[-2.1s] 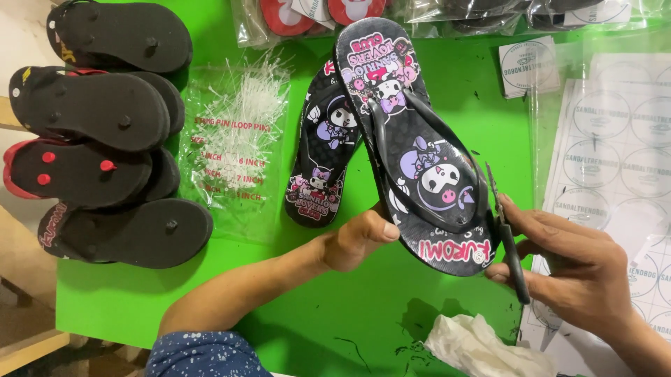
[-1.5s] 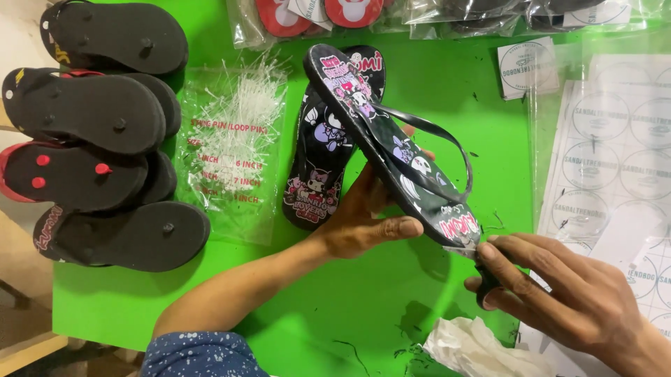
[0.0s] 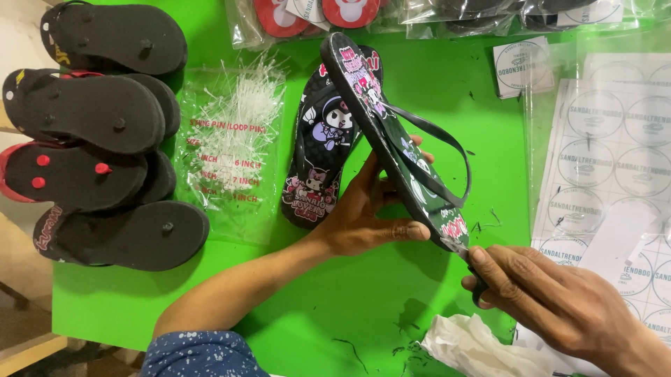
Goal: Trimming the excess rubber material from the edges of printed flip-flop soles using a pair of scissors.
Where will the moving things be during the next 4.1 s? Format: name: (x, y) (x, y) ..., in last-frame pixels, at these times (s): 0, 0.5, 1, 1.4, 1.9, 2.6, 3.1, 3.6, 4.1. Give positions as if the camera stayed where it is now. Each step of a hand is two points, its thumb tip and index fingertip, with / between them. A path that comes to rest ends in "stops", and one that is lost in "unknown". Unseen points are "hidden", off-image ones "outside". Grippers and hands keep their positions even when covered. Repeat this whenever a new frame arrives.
black Kuromi-print flip-flop: (395, 143) (399, 145) (402, 146) (401, 148) (401, 148) (403, 150) (404, 152) (405, 155) (407, 144)
black-handled scissors: (472, 265) (471, 265) (472, 266) (472, 267) (472, 268) (474, 271) (474, 270) (475, 271) (507, 238)
left hand: (420, 235)/(414, 141) (425, 239)/(418, 145) (428, 244)/(420, 147) (428, 246)/(421, 149) (430, 251)/(422, 151) (435, 260)/(424, 154) (439, 261)/(424, 156) (439, 262)/(426, 155) (426, 203)/(414, 153)
right hand: (473, 292)/(473, 257) (471, 288)/(474, 254) (469, 289)/(474, 257) (468, 291)/(474, 254) (468, 293)/(474, 256) (469, 300)/(476, 259) (473, 301)/(476, 257) (474, 302)/(476, 259) (487, 276)/(509, 215)

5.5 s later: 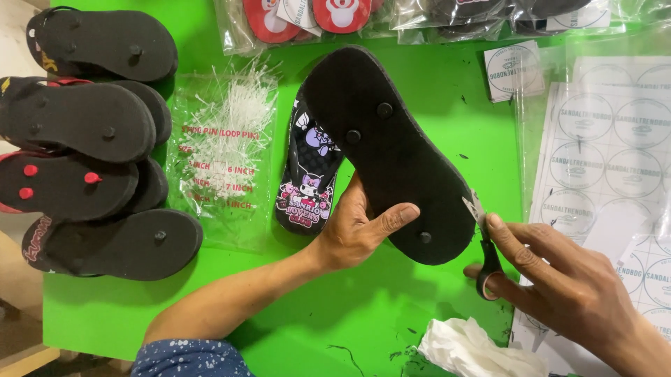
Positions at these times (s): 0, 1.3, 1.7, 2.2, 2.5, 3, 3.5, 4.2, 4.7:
black Kuromi-print flip-flop: (389, 155) (434, 150) (431, 155) (411, 177) (391, 167) (382, 165) (368, 147) (362, 140) (366, 138)
black-handled scissors: (486, 243) (503, 219) (499, 220) (492, 233) (496, 238) (484, 231) (493, 239) (483, 234) (487, 235)
left hand: (412, 208)/(402, 157) (407, 199)/(421, 152) (415, 198)/(390, 159) (424, 230)/(396, 151) (425, 236)/(410, 151) (427, 225)/(402, 171) (411, 193)/(371, 128) (408, 182)/(361, 120) (406, 179)/(357, 115)
right hand: (479, 269)/(490, 223) (506, 241)/(511, 204) (486, 256)/(504, 198) (486, 274)/(496, 209) (481, 284)/(489, 206) (475, 267)/(478, 199) (471, 263)/(499, 224) (479, 258)/(486, 224) (477, 256)/(495, 220)

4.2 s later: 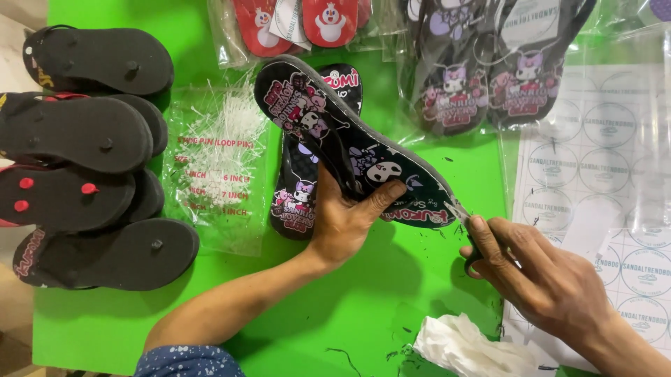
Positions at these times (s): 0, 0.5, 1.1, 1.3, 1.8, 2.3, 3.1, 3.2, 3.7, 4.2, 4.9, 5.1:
black Kuromi-print flip-flop: (352, 147) (356, 145) (356, 144) (358, 144) (365, 145) (385, 153) (409, 170) (408, 170) (412, 174) (417, 178) stops
left hand: (397, 185)/(351, 128) (395, 182)/(346, 123) (395, 182)/(345, 122) (398, 183)/(353, 125) (402, 187)/(363, 130) (420, 202)/(391, 146) (423, 213)/(402, 173) (423, 212)/(401, 175) (424, 212)/(406, 173) (428, 219)/(407, 187) (431, 221)/(415, 187) (431, 223)/(413, 189)
right hand: (466, 256)/(471, 223) (465, 255)/(479, 219) (470, 254)/(473, 222) (468, 255)/(474, 221) (468, 257)/(473, 223) (477, 263)/(477, 227) (475, 269)/(472, 225) (475, 268)/(472, 224) (475, 274)/(470, 227) (471, 275)/(470, 225) (475, 277)/(473, 226) (476, 282)/(473, 229)

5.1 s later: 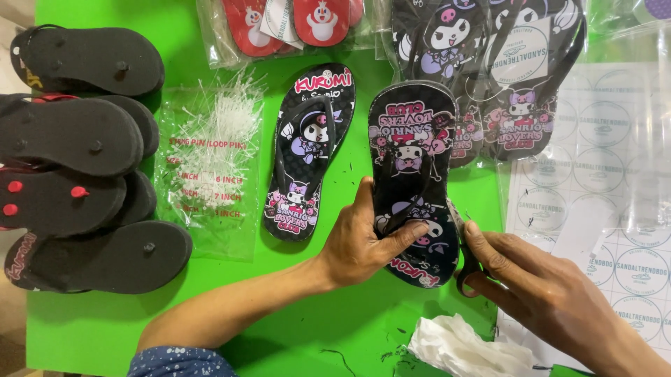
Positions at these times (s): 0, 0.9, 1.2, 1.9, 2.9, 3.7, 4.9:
black Kuromi-print flip-flop: (412, 183) (412, 182) (414, 183) (414, 189) (370, 162) (371, 151) (370, 153)
black-handled scissors: (465, 245) (467, 248) (467, 250) (468, 249) (461, 256) (452, 249) (444, 250)
left hand: (423, 226)/(405, 192) (422, 223)/(405, 190) (424, 227)/(406, 194) (418, 225)/(403, 190) (402, 221)/(383, 137) (401, 211)/(385, 129) (402, 220)/(387, 134)
right hand: (469, 284)/(465, 232) (466, 282)/(464, 231) (463, 280)/(465, 231) (456, 284)/(471, 224) (455, 288)/(463, 234) (456, 279)/(450, 237) (453, 287)/(443, 236)

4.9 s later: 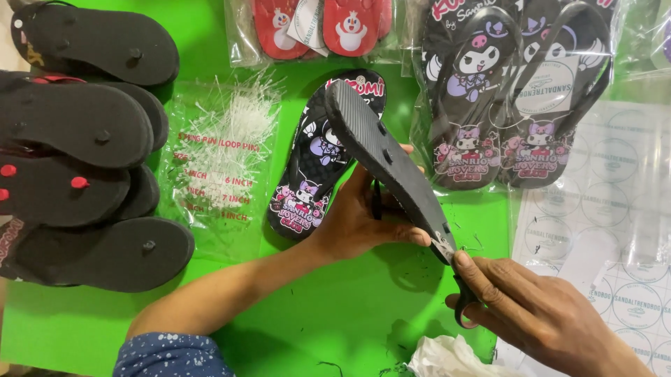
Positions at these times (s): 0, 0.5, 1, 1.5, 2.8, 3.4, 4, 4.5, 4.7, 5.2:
black Kuromi-print flip-flop: (390, 170) (389, 166) (394, 165) (398, 167) (404, 177) (407, 182) (412, 184) (412, 188) (414, 190) (419, 197)
left hand: (418, 241)/(407, 152) (420, 249)/(411, 144) (427, 250)/(410, 142) (425, 245)/(413, 143) (428, 244)/(420, 159) (431, 251)/(424, 164) (434, 256)/(429, 168) (431, 248)/(431, 171) (433, 252)/(432, 174) (437, 263)/(439, 181)

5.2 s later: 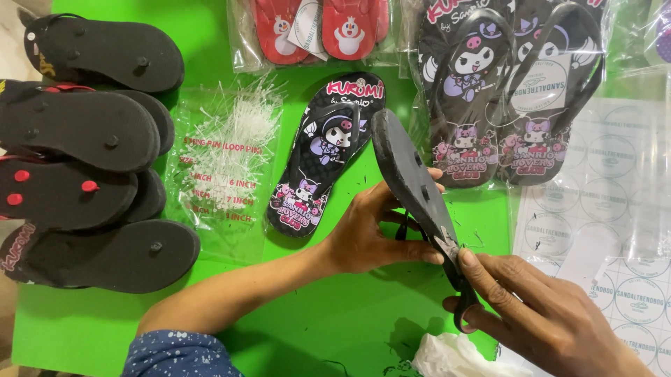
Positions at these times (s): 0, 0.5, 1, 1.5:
black Kuromi-print flip-flop: (417, 195) (418, 197) (421, 204) (424, 210)

